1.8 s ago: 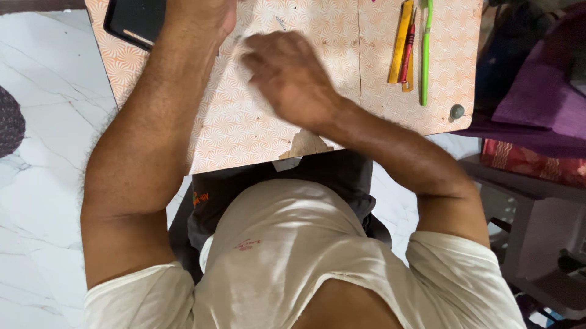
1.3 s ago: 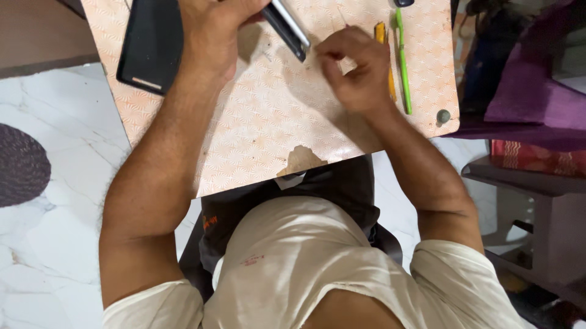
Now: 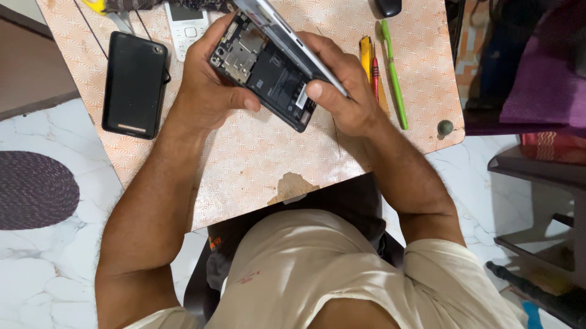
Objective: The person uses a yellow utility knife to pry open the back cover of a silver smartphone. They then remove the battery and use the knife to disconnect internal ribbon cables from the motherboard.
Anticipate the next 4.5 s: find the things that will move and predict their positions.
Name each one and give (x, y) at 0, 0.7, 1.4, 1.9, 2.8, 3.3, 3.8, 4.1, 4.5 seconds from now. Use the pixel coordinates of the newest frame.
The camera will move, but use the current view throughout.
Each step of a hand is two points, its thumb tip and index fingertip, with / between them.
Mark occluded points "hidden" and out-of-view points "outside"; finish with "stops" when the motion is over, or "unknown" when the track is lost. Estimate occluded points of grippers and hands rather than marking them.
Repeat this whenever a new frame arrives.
smartphone body with black battery: (263, 75) (263, 76) hidden hidden (280, 50) (283, 52) (281, 54) (284, 57) (290, 59)
silver smartphone back cover: (291, 44) (280, 53) (264, 65) (277, 46) (261, 69) (263, 75) (263, 69) (260, 72) (263, 80)
left hand: (252, 104)/(256, 19) (254, 99)/(255, 16) (245, 101)/(253, 9) (262, 51)/(234, 9) (266, 64)/(235, 5) (267, 69)/(233, 6) (270, 64)/(229, 20) (268, 64)/(230, 21) (280, 82)/(223, 26)
right hand: (309, 89)/(292, 41) (298, 101)/(296, 35) (319, 57)/(263, 76) (319, 54)/(286, 49) (312, 82)/(284, 48) (320, 80)/(285, 52) (303, 88)/(281, 53) (322, 72)/(287, 60) (327, 70)/(287, 63)

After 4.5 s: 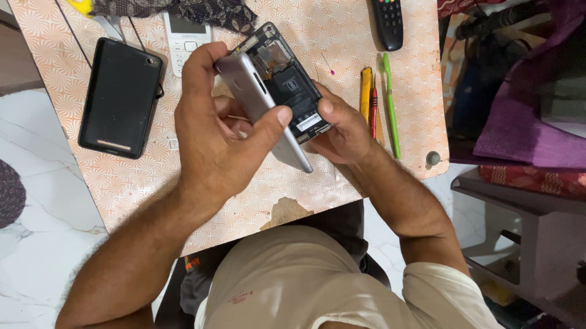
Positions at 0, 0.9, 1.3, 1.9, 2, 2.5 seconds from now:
silver smartphone back cover: (264, 108) (262, 112) (262, 111) (264, 98) (263, 98) (252, 109)
left hand: (281, 111)/(225, 50) (277, 115)/(224, 49) (278, 113)/(227, 47) (264, 93)/(221, 48) (262, 91)/(222, 47) (252, 82)/(244, 62)
right hand: (325, 100)/(282, 87) (323, 102)/(276, 91) (322, 114)/(278, 92) (300, 127)/(276, 86) (301, 127)/(276, 86) (297, 130)/(271, 95)

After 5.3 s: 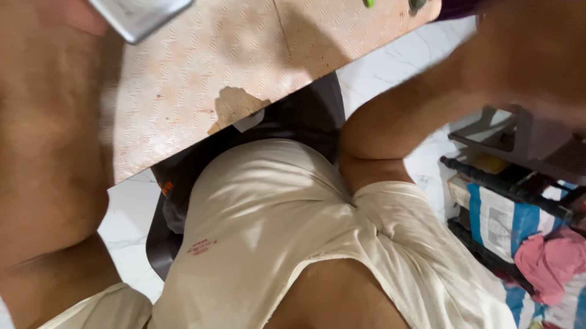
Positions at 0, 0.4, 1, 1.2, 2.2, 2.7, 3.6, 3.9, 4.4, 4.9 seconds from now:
silver smartphone back cover: (137, 7) outside outside outside outside outside outside outside outside outside
left hand: (55, 67)/(55, 75) outside outside outside outside outside outside outside outside outside

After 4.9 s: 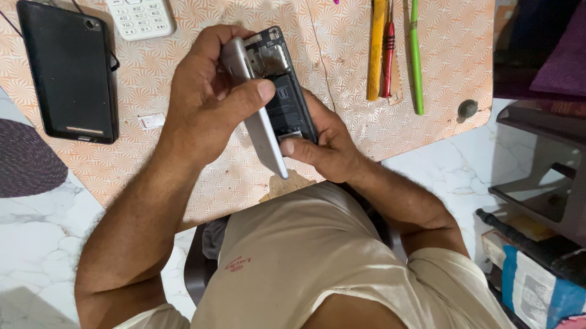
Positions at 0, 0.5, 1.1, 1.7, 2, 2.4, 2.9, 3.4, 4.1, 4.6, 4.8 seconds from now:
smartphone body with black battery: (284, 91) (280, 97) (284, 102) (283, 95) (281, 108) hidden hidden hidden hidden hidden hidden
silver smartphone back cover: (255, 107) (245, 109) (245, 119) (248, 112) (251, 109) (274, 83) (253, 95) (251, 84) (262, 96) (272, 104) (271, 103)
yellow utility knife: (375, 48) (375, 48) (375, 48) (375, 48) (375, 48) (375, 48) (375, 48) (375, 48) (375, 48) (394, 16) (366, 49)
left hand: (268, 89)/(249, 33) (259, 83)/(252, 51) (261, 88)/(254, 57) (268, 85)/(248, 37) (278, 77)/(248, 23) (270, 75)/(245, 31) (247, 87)/(289, 63) (205, 45)/(282, 48) (218, 67)/(292, 66) (221, 74)/(302, 69) (224, 74)/(303, 66)
right hand: (285, 145)/(275, 91) (305, 138)/(274, 92) (312, 140)/(276, 96) (291, 141)/(278, 87) (275, 166)/(276, 86) (291, 136)/(286, 62) (273, 136)/(279, 87) (403, 50)/(419, 35) (356, 41)/(382, 24) (394, 17)/(390, 7) (349, 66)/(352, 58)

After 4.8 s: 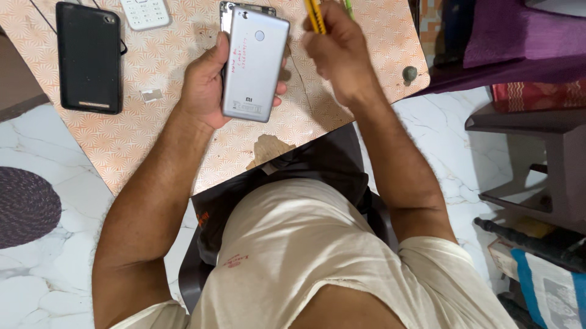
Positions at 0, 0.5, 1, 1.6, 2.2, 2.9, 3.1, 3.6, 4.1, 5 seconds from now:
silver smartphone back cover: (255, 65) (258, 68) (255, 73) (260, 75) (257, 76) (254, 77) (248, 76) (250, 77) stops
yellow utility knife: (314, 14) (318, 26) (314, 33) (315, 40) (311, 42) (305, 43) (317, 45) (326, 81) (325, 97) (333, 90)
left hand: (218, 36)/(275, 40) (219, 33)/(277, 46) (231, 57)/(283, 62) (269, 88)/(270, 47) (276, 101)/(257, 32) (277, 101)/(261, 34) (273, 95)/(257, 31) (269, 104)/(252, 32) (269, 108)/(253, 40) (271, 107)/(256, 38)
right hand: (308, 37)/(309, 30) (287, 43)/(294, 40) (285, 41)/(289, 41) (284, 44)/(289, 48) (278, 47)/(285, 53) (285, 46)/(286, 51) (319, 59)/(307, 52) (338, 105)/(328, 75) (336, 104)/(332, 105) (333, 93)/(341, 102)

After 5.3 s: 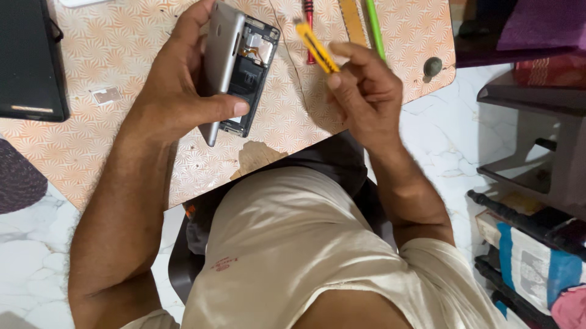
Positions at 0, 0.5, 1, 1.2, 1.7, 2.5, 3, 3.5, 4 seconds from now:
smartphone body with black battery: (250, 76) (247, 84) (250, 94) stops
silver smartphone back cover: (221, 71) (220, 77) (222, 86) (225, 86) (221, 83) (218, 80) (216, 83) (220, 83) (221, 84)
yellow utility knife: (325, 59) (340, 96) (343, 78) (339, 75) (339, 76) (354, 74) (339, 75) (333, 77) (332, 82)
left hand: (242, 110)/(221, 6) (234, 118)/(226, 7) (236, 122)/(240, 25) (242, 126)/(236, 18) (235, 127)/(241, 7) (233, 126)/(239, 6) (230, 132)/(239, 5) (237, 129)/(241, 4) (239, 129)/(241, 12)
right hand: (334, 76)/(334, 58) (347, 100)/(339, 82) (349, 74)/(342, 64) (346, 71)/(338, 62) (347, 72)/(340, 60) (362, 69)/(350, 59) (347, 72)/(335, 62) (338, 70)/(327, 64) (336, 76)/(325, 67)

